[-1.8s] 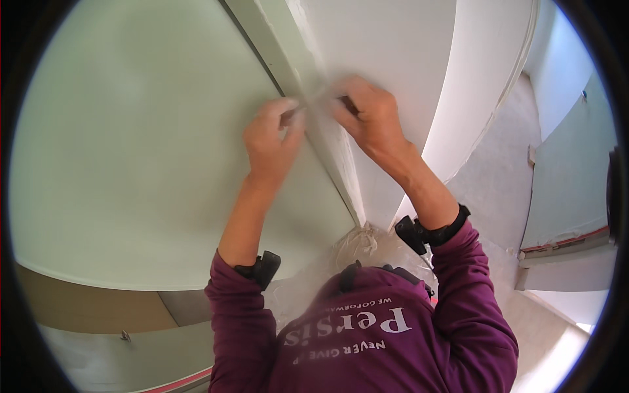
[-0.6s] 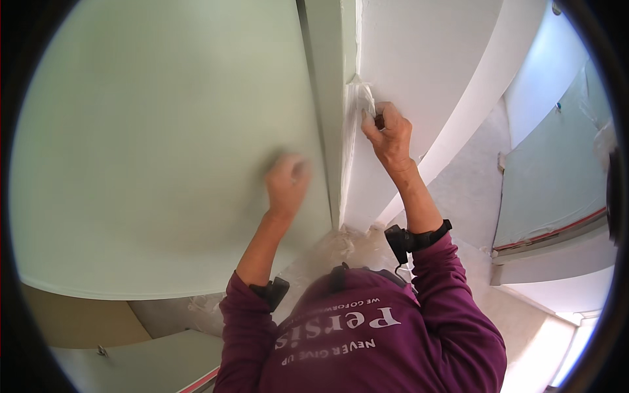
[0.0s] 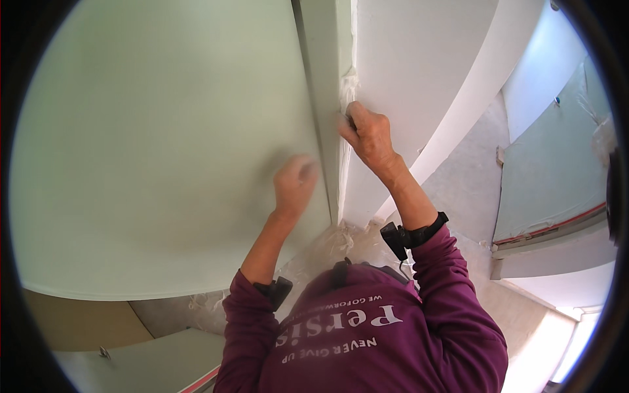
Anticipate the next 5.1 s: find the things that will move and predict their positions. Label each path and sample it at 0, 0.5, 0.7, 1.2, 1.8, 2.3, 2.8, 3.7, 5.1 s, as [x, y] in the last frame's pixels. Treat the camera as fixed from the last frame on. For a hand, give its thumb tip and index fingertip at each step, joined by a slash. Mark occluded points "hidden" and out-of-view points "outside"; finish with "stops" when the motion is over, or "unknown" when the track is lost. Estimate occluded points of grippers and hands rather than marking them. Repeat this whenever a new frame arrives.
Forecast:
small dark scraper blade: [351, 121] [368, 124] [359, 125] [350, 132] [348, 129] [349, 130] [372, 142] [383, 179] [383, 183]
left hand: [312, 164]/[309, 162] [307, 169]/[305, 164] [313, 168]/[312, 165] [308, 170]/[307, 168] [317, 171]/[317, 169] [321, 173]/[320, 171] [334, 149]/[330, 139] [336, 150]/[327, 150] [330, 184]/[322, 181]
right hand: [341, 117]/[357, 121] [354, 122]/[368, 124] [346, 123]/[360, 123] [341, 126]/[357, 130] [343, 127]/[352, 126] [345, 126]/[351, 128] [365, 136]/[368, 138] [377, 177]/[377, 176] [381, 185]/[379, 184]

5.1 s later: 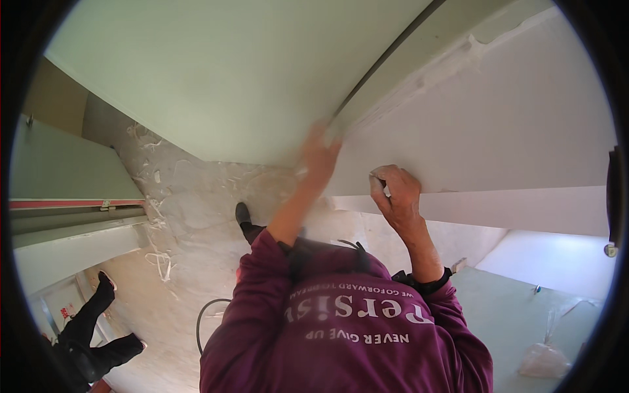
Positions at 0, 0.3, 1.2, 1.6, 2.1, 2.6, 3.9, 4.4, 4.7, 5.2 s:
white masking tape strip: [447, 65] [447, 65] [447, 65] [451, 81] [453, 62] [451, 69] [431, 70] [432, 77] [421, 88] [423, 104]
small dark scraper blade: [379, 181] [381, 178] [387, 162] [418, 147] hidden hidden hidden hidden hidden hidden
left hand: [333, 134]/[330, 125] [345, 132]/[341, 125] [440, 54]/[471, 48] [441, 51]/[454, 54] [443, 45]/[457, 49] [436, 27]/[468, 36] [404, 62]/[419, 61] [409, 65]/[436, 63] [397, 86]/[421, 85] [393, 110]/[423, 110]
right hand: [376, 180]/[377, 178] [378, 177]/[379, 174] [383, 163]/[386, 154] [410, 144]/[422, 131] [443, 66]/[465, 60] [463, 68]/[468, 67] [432, 93]/[442, 89] [430, 96]/[441, 91] [420, 116]/[430, 111] [421, 138]/[434, 133]

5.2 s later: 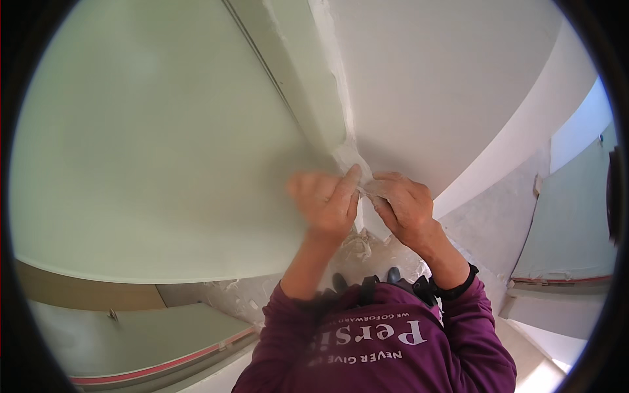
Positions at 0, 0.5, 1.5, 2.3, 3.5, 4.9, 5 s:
white masking tape strip: [354, 165] [359, 183] [369, 210] [355, 197] [359, 199] [352, 205] [352, 205]
left hand: [342, 186]/[356, 172] [340, 197]/[342, 183] [342, 193]/[351, 182] [328, 171]/[334, 161] [320, 170]/[329, 164] [319, 165]/[316, 181] [319, 165]/[316, 180]
right hand: [372, 191]/[372, 185] [380, 210]/[379, 206] [388, 239]/[389, 232] [376, 233]/[377, 227] [377, 232]/[381, 226] [365, 232]/[368, 228] [364, 232]/[367, 229]

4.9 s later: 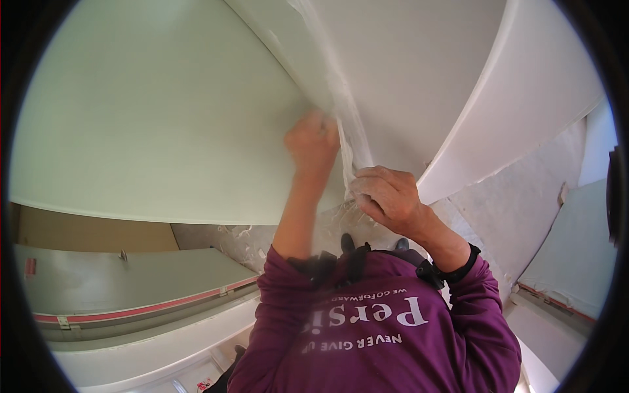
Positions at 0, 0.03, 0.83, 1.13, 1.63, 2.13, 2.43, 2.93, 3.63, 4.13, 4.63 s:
white masking tape strip: [347, 159] [347, 159] [345, 157] [350, 156] [349, 155] [350, 155] [351, 154] [350, 154] [356, 153] stops
left hand: [322, 115]/[317, 131] [322, 115]/[317, 130] [313, 119]/[313, 131] [310, 124]/[309, 130] [314, 120]/[316, 119] [312, 127]/[312, 128] [317, 118]/[314, 117] [314, 120]/[315, 122] [321, 120]/[322, 114] [326, 128]/[322, 122] [328, 127]/[327, 126]
right hand: [358, 191]/[360, 186] [358, 191]/[359, 187] [362, 189]/[362, 184] [367, 187]/[368, 181] [368, 185]/[369, 181] [367, 187]/[369, 183] [369, 184]/[371, 179] [367, 184]/[371, 181] [378, 179]/[377, 174] [379, 181]/[379, 175] [377, 184]/[380, 178]

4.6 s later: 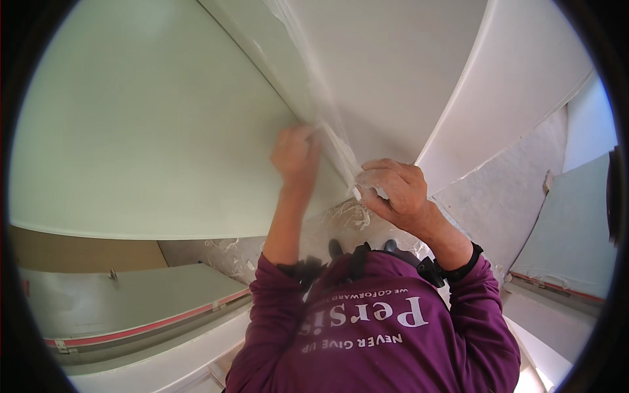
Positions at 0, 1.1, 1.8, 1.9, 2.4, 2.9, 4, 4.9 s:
white masking tape strip: [344, 155] [337, 125] [350, 122] [342, 123] [345, 124] [346, 121] [359, 126] [350, 139]
small dark scraper blade: hidden [347, 114] [362, 111] [358, 108] [362, 102] [358, 91] [361, 95] [360, 128]
left hand: [311, 133]/[310, 132] [344, 112]/[350, 114] [349, 117]/[362, 116] [348, 114]/[354, 123] [349, 120]/[349, 135] [350, 114]/[351, 132] [352, 122]/[369, 123] [343, 122]/[345, 141]
right hand: [363, 185]/[366, 179] [337, 117]/[347, 103] [354, 109]/[359, 104] [351, 105]/[357, 100] [353, 97]/[358, 93] [357, 89]/[359, 94] [361, 95]/[366, 100] [362, 129]/[368, 136]

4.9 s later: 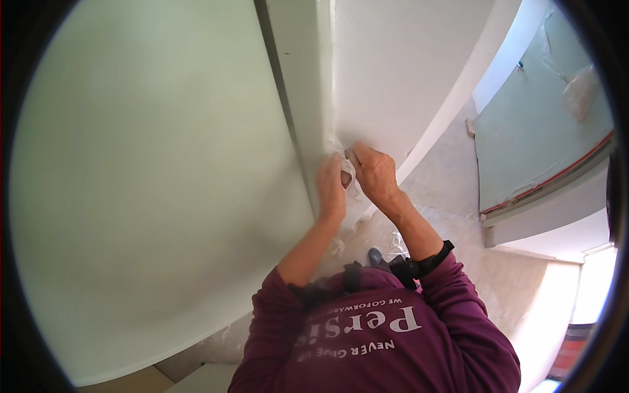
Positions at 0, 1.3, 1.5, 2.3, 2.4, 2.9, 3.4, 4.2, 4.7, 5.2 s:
white masking tape strip: [347, 167] [342, 193] [341, 177] [333, 180] [331, 181] [335, 176] [334, 181] [331, 191] [337, 184] [340, 201]
left hand: [335, 154]/[342, 171] [333, 179]/[340, 192] [333, 177]/[342, 192] [338, 185]/[344, 200] [339, 187]/[344, 200] [342, 186]/[346, 206] [342, 194]/[343, 212] [342, 199]/[343, 217] [346, 198]/[343, 212] [343, 209]/[339, 218]
right hand: [350, 154]/[358, 158] [348, 198]/[352, 193] [348, 170]/[347, 166] [329, 153]/[331, 159] [328, 150]/[331, 156] [334, 152]/[337, 156] [332, 149]/[335, 157] [353, 151]/[346, 162] [331, 157]/[326, 170] [324, 161]/[329, 172]

